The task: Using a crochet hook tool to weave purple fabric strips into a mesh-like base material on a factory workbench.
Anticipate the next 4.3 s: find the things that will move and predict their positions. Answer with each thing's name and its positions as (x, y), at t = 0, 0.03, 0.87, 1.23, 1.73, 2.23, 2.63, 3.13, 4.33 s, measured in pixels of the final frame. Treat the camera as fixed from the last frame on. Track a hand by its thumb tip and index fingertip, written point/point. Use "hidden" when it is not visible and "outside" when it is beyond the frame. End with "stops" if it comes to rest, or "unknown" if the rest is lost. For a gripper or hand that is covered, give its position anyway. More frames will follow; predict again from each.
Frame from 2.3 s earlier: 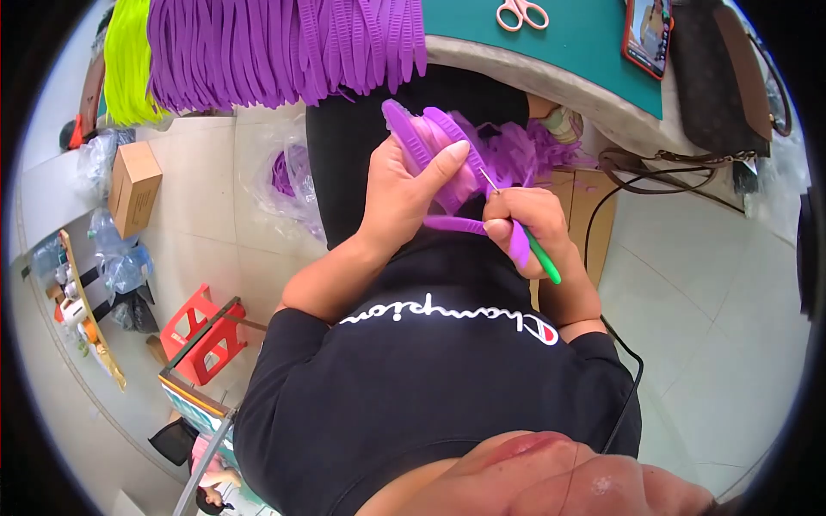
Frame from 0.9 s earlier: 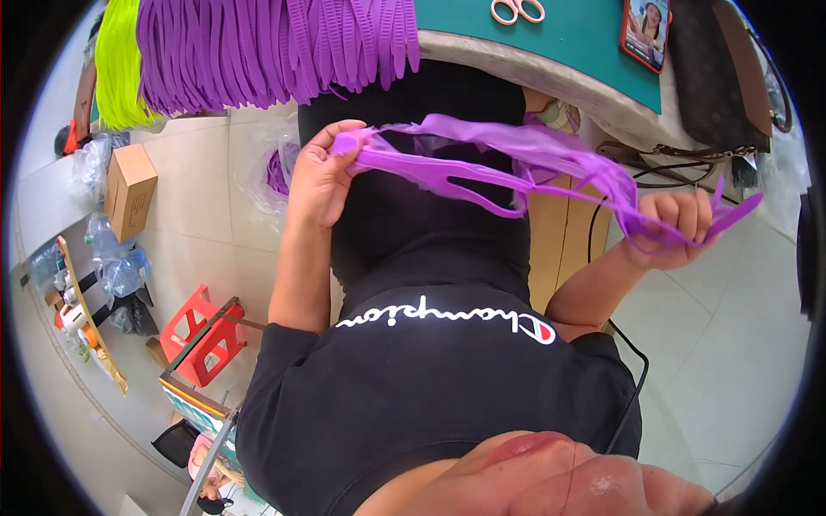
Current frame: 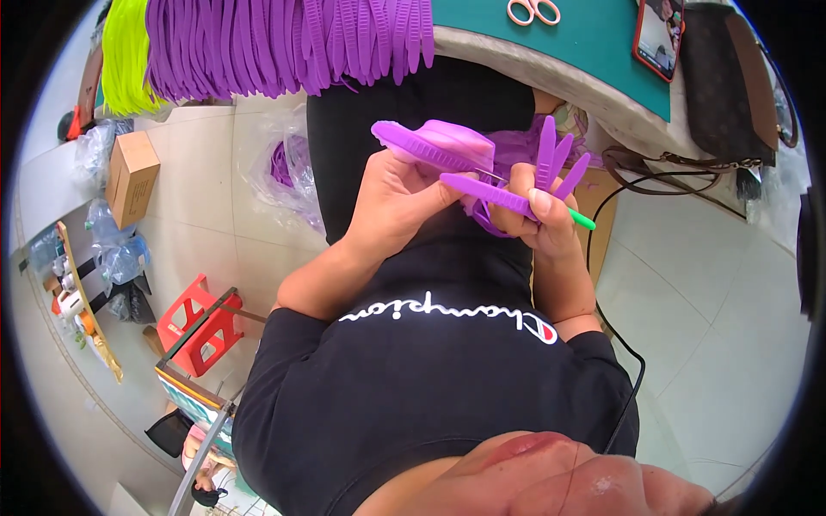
green-handled hook tool: (574, 217) (574, 216) (573, 225) (553, 233) (657, 182) (530, 257) (587, 235) (593, 263) (540, 182)
purple rubber strap sheet: (458, 157) (458, 157) (460, 165) (461, 160) (513, 179) (476, 168) (481, 179) (480, 181) (482, 157)
left hand: (470, 179)/(478, 147) (469, 180)/(479, 149) (462, 186)/(483, 164) (461, 187)/(481, 163) (398, 280)/(405, 266) (475, 142)/(469, 144) (456, 131)/(453, 135) (447, 135)/(441, 138) (467, 163)/(466, 142)
right hand: (538, 191)/(530, 210) (539, 192)/(531, 211) (536, 207)/(527, 220) (502, 205)/(508, 215) (645, 135)/(628, 156) (483, 220)/(493, 220) (542, 226)/(535, 230) (551, 233)/(557, 236) (491, 154)/(481, 151)

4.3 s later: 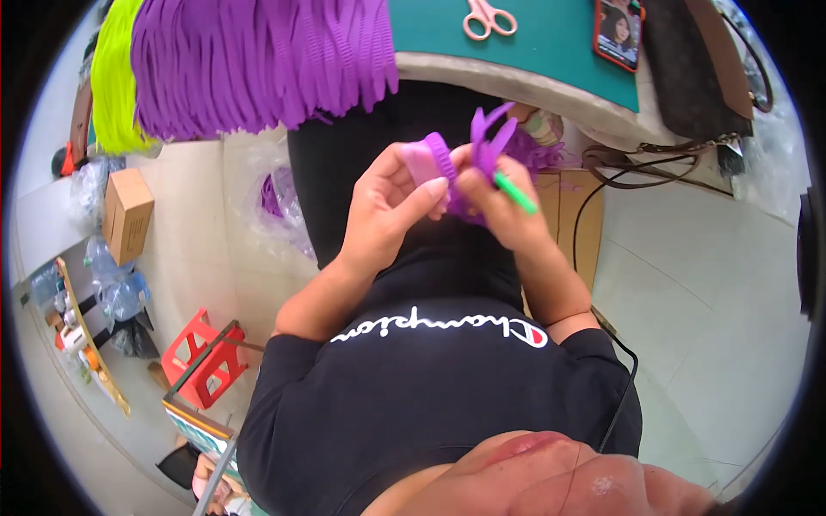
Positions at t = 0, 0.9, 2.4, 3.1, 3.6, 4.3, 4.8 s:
green-handled hook tool: (511, 191) hidden hidden (604, 258) (534, 262) (534, 214) (652, 128)
purple rubber strap sheet: (452, 174) (591, 219) hidden hidden hidden hidden hidden
purple rubber strap sheet: hidden hidden (622, 340) (347, 310) (429, 267) (418, 247) (286, 215)
left hand: (437, 181)/(434, 162) (176, 189)/(168, 178) (448, 182)/(558, 170) (211, 314)/(268, 215) (420, 319)/(431, 226) (397, 265)/(394, 181) (146, 301)/(91, 234)
right hand: (459, 170)/(452, 168) (767, 272)/(759, 268) unknown

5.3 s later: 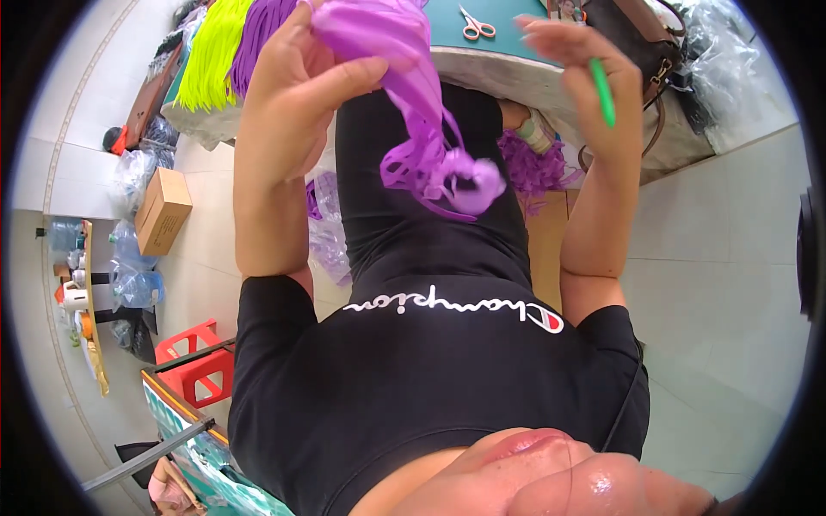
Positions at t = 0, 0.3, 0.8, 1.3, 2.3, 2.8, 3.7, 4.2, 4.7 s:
green-handled hook tool: (601, 88) (528, 24) (603, 58) (649, 89) (593, 140) (567, 102) (551, 88) (547, 94) (527, 127)
purple rubber strap sheet: (407, 80) (447, 72) (604, 103) (531, 111) (520, 149) (486, 137) (468, 107) (465, 106) (454, 102)
left hand: (385, 43)/outside outside (615, 42)/outside (447, 48)/(461, 84) (478, 117)/(534, 142) (464, 117)/(482, 123) (474, 93)/(475, 92) (468, 85)/(475, 88) (464, 86)/(471, 89)
right hand: (550, 61)/(526, 34) outside unknown

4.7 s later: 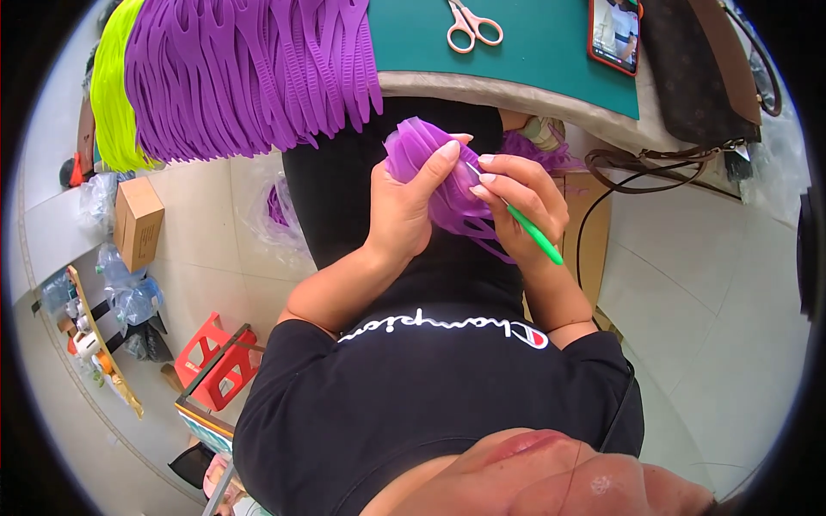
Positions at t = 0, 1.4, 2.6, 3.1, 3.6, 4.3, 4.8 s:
green-handled hook tool: (530, 231) hidden (635, 206) (531, 297) (559, 251) (627, 285) (603, 302)
purple rubber strap sheet: (436, 174) (399, 198) (460, 230) (436, 201) (435, 200) (441, 211) (345, 203)
bunch of purple rubber straps: hidden (651, 220) (569, 186) (488, 291) (506, 274) (576, 245) (646, 222)
left hand: (450, 147)/(458, 138) (255, 162)/(223, 135) (460, 257)/(467, 198) (464, 186)/(466, 193) (466, 193)/(461, 195) (436, 181)/(377, 115) (222, 202)/(191, 180)
right hand: (476, 187)/(490, 176) (750, 264)/(739, 264) (640, 146)/(600, 160) (477, 274)/(495, 256) (498, 215)/(506, 253) (607, 273)/(601, 261) (750, 289)/(742, 283)

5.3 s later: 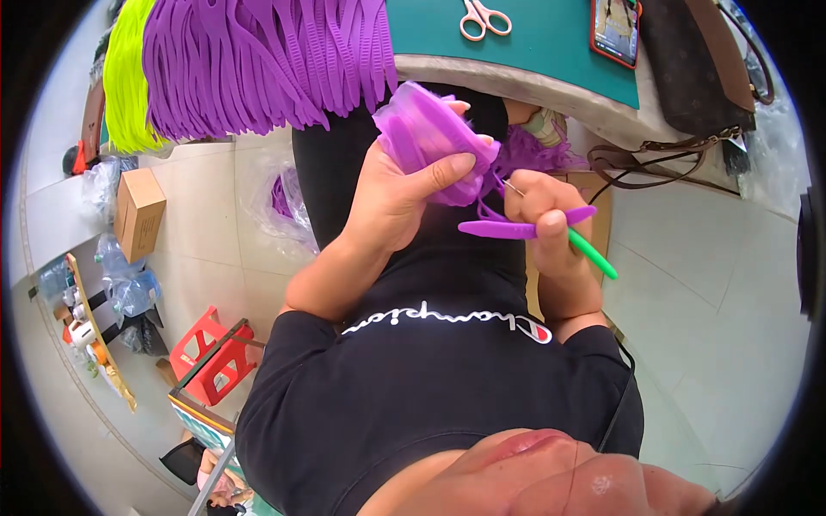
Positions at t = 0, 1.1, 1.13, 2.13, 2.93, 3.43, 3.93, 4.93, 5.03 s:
green-handled hook tool: (586, 250) (634, 132) (632, 141) (521, 247) (547, 206) hidden hidden (574, 246) (574, 237)
purple rubber strap sheet: (434, 139) (470, 194) (459, 185) (434, 152) (437, 155) (445, 168) (371, 167) (447, 154) (445, 154)
bunch of purple rubber straps: (523, 227) (571, 138) (570, 155) (496, 204) (490, 159) (655, 242) (697, 252) (514, 232) (514, 224)
left hand: (472, 160)/(458, 104) (463, 235)/(479, 204) (465, 210)/(475, 186) (467, 159)/(465, 153) (471, 166)/(462, 145) (385, 133)/(385, 114) (252, 152)/(271, 143) (474, 181)/(477, 150) (475, 185)/(478, 151)
right hand: (557, 223)/(536, 227) (616, 109)/(594, 148) (612, 126)/(585, 163) (460, 206)/(488, 201) (490, 172)/(491, 173) (751, 292)/(739, 289) (774, 306)/(764, 305) (535, 213)/(522, 230) (531, 207)/(520, 227)

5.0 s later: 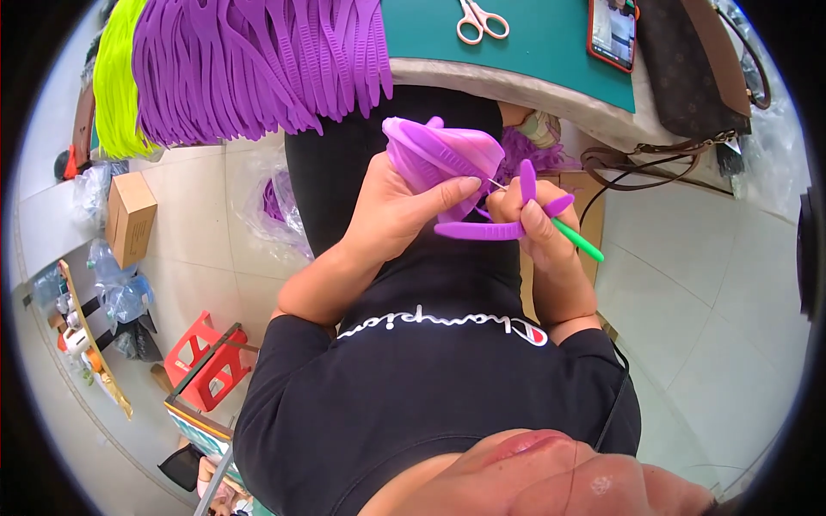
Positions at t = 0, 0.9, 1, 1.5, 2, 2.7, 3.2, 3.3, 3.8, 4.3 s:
green-handled hook tool: (573, 237) (638, 166) (650, 151) (530, 265) (517, 268) (545, 199) hidden hidden hidden (592, 279)
purple rubber strap sheet: (443, 155) (460, 215) (463, 216) (437, 154) (439, 155) (444, 155) (454, 160) (448, 164) (375, 159) (455, 144)
bunch of purple rubber straps: (514, 224) (587, 144) (590, 144) (490, 216) (478, 217) (515, 148) (631, 242) (646, 243) (685, 268) (537, 223)
left hand: (473, 186)/(476, 152) (449, 267)/(482, 214) (440, 263)/(473, 225) (467, 153)/(464, 150) (472, 161)/(470, 158) (477, 170)/(472, 137) (399, 134)/(374, 92) (370, 134)/(348, 98) (256, 157)/(235, 129) (474, 179)/(440, 91)
right hand: (531, 208)/(518, 227) (614, 111)/(596, 128) (627, 106)/(614, 125) (471, 222)/(487, 218) (466, 222)/(480, 219) (499, 158)/(486, 163) (715, 277)/(702, 273) (745, 291)/(734, 290) (757, 310)/(748, 311) (570, 238)/(542, 233)

